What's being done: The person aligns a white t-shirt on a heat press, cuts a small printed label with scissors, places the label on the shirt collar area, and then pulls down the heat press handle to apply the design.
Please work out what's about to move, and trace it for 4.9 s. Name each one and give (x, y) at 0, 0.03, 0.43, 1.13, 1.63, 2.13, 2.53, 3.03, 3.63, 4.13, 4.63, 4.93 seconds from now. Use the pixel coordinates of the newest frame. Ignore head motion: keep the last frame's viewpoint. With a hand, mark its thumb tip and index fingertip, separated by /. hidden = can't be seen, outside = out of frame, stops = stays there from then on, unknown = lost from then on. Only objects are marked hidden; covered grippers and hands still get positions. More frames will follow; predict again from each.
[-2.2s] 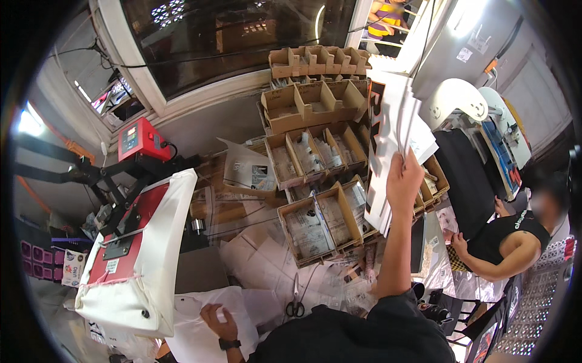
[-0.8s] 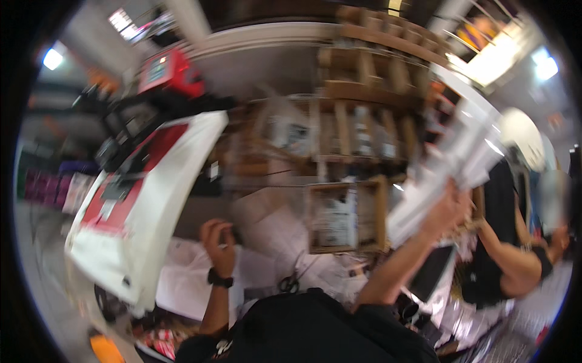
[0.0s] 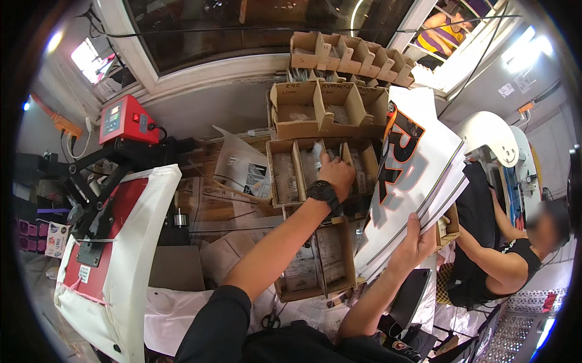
stack of printed transfer sheets: (415, 172) (414, 172) (414, 167) (421, 167) (423, 170) (427, 171) (421, 170) (417, 169) (403, 170) (399, 170) (384, 201) (384, 201)
small SUMAKORO printed label: hidden hidden hidden hidden hidden hidden hidden hidden hidden (254, 225) (255, 268) (237, 273)
left hand: (342, 181)/(344, 181) (341, 181)/(343, 181) (336, 160)/(338, 156) (342, 160)/(337, 154) (333, 170)/(334, 171) (335, 166)/(338, 171) (335, 167)/(345, 161) (334, 172)/(348, 171) (347, 168)/(347, 164) (242, 226)/(250, 234) (243, 274)/(251, 283) (226, 277)/(237, 286)
right hand: (417, 215)/(419, 203) (416, 214)/(419, 203) (414, 211)/(413, 206) (412, 216)/(414, 208) (412, 215)/(413, 209) (409, 216)/(410, 204) (404, 212)/(406, 203) (398, 209)/(401, 198) (396, 209)/(397, 202) (360, 208)/(362, 201) (260, 282)/(263, 277) (278, 278)/(282, 284)

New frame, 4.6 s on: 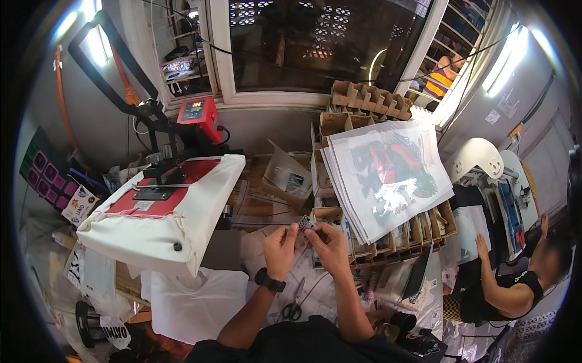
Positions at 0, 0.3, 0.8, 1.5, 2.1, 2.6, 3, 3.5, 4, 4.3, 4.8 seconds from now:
stack of printed transfer sheets: (389, 177) (389, 177) (390, 173) (403, 159) (390, 178) stops
small SUMAKORO printed label: (303, 223) (286, 231) (349, 177) (396, 153) (281, 236) (226, 314) (189, 357) outside outside outside outside
small SUMAKORO printed label: hidden (311, 241) (318, 259) hidden hidden hidden hidden hidden hidden hidden hidden
black-handled scissors: (295, 303) (295, 303) (295, 303) (295, 303) (295, 303) (303, 299) (318, 285) (274, 341) outside outside outside
left hand: (295, 225)/(297, 238) (278, 232)/(283, 245) (350, 173)/(343, 178) (394, 150)/(387, 157) (272, 239)/(274, 244) (230, 321)/(234, 319) outside/(184, 352) outside outside outside outside
right hand: (306, 233)/(307, 234) (316, 239)/(317, 247) (324, 261)/(322, 259) (354, 192)/(355, 192) (300, 299)/(296, 292) (301, 315)/(308, 300) (311, 294)/(321, 290) (268, 354)/(272, 340) outside outside outside

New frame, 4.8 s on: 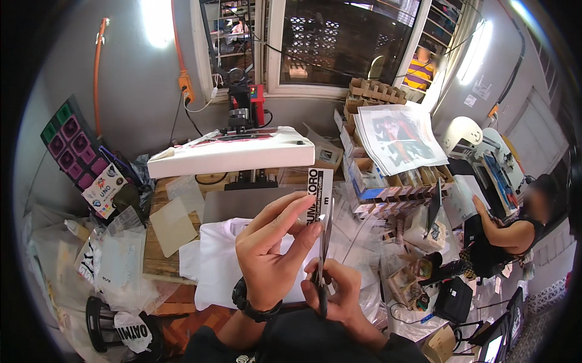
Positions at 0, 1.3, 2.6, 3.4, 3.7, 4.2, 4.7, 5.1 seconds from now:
small SUMAKORO printed label: (318, 196) (352, 178) (360, 190) (281, 195) (276, 198) (281, 208) (292, 214) (294, 215)
black-handled scissors: (322, 259) (346, 244) (365, 228) (368, 212) (314, 257) (320, 258) (326, 261) (326, 262)
left hand: (315, 228)/(309, 198) (347, 211)/(343, 176) (359, 206)/(357, 188) (294, 207)/(260, 180) (286, 204)/(250, 179) (294, 216)/(255, 193) (303, 223)/(265, 196) (306, 224)/(266, 198)
right hand: (302, 285)/(309, 268) (327, 267)/(333, 256) (356, 224)/(355, 224) (332, 244)/(341, 215) (296, 281)/(298, 256) (302, 281)/(304, 263) (309, 279)/(314, 267) (309, 281)/(312, 268)

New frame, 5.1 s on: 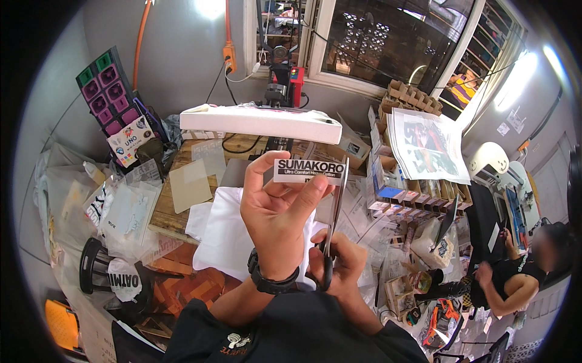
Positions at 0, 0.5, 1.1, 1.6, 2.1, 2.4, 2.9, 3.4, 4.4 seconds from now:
small SUMAKORO printed label: (309, 172) (318, 171) (333, 209) (320, 200) (335, 179) (321, 154) (324, 159) (327, 163) (331, 161)
black-handled scissors: (330, 238) (335, 233) (403, 191) (395, 178) (411, 181) (376, 212) (344, 218) (342, 218) (342, 222)
left hand: (319, 181)/(286, 151) (329, 181)/(297, 152) (332, 216)/(325, 217) (316, 206)/(312, 207) (342, 195)/(344, 181) (329, 164)/(334, 146) (332, 167)/(337, 154) (336, 172)/(341, 159) (339, 171)/(344, 160)
right hand: (309, 251)/(315, 238) (311, 249)/(317, 239) (357, 213)/(375, 182) (351, 186)/(366, 165) (368, 179)/(390, 165) (336, 253)/(350, 214) (316, 240)/(326, 224) (319, 237)/(328, 226) (318, 237)/(325, 229)

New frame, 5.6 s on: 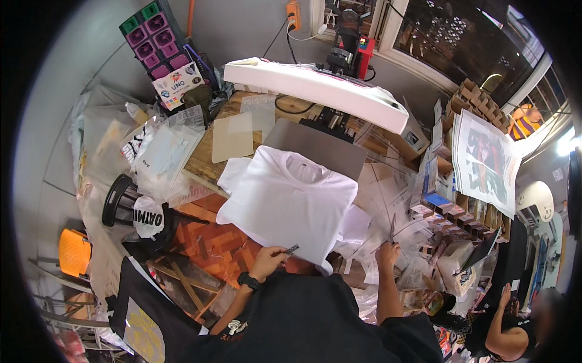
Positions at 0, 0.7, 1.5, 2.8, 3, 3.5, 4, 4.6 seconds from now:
small SUMAKORO printed label: (290, 250) (237, 141) (275, 133) (266, 115) stops
left hand: (287, 255)/(288, 253) (283, 203)/(284, 201) (290, 178)/(292, 170) (293, 185)/(294, 171) stops
right hand: (386, 246)/(388, 244) (306, 210)/(306, 213) (317, 177)/(319, 179) (304, 189)/(315, 179) stops

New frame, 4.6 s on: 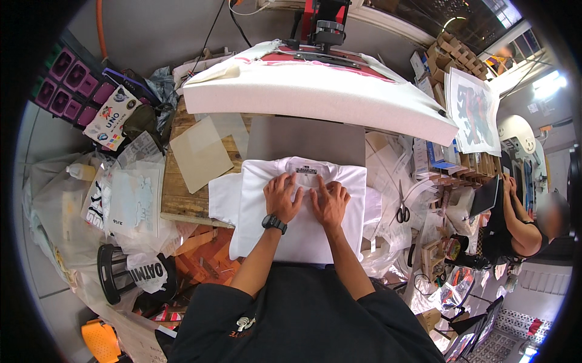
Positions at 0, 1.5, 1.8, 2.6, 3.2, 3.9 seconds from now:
white t-shirt: (300, 212) (302, 211) (303, 210) (304, 193) (302, 178) (280, 217)
red and white heat press top with black handle: (319, 86) (319, 86) (319, 86) (319, 86) (318, 77) (294, 128)
left hand: (301, 189)/(295, 174) (296, 188)/(295, 174) (296, 188)/(294, 173) (269, 184)/(269, 177) (292, 224)/(296, 224) (316, 288)/(319, 281)
right hand: (313, 191)/(321, 177) (314, 190)/(321, 176) (315, 190)/(321, 175) (343, 178)/(341, 170) unknown

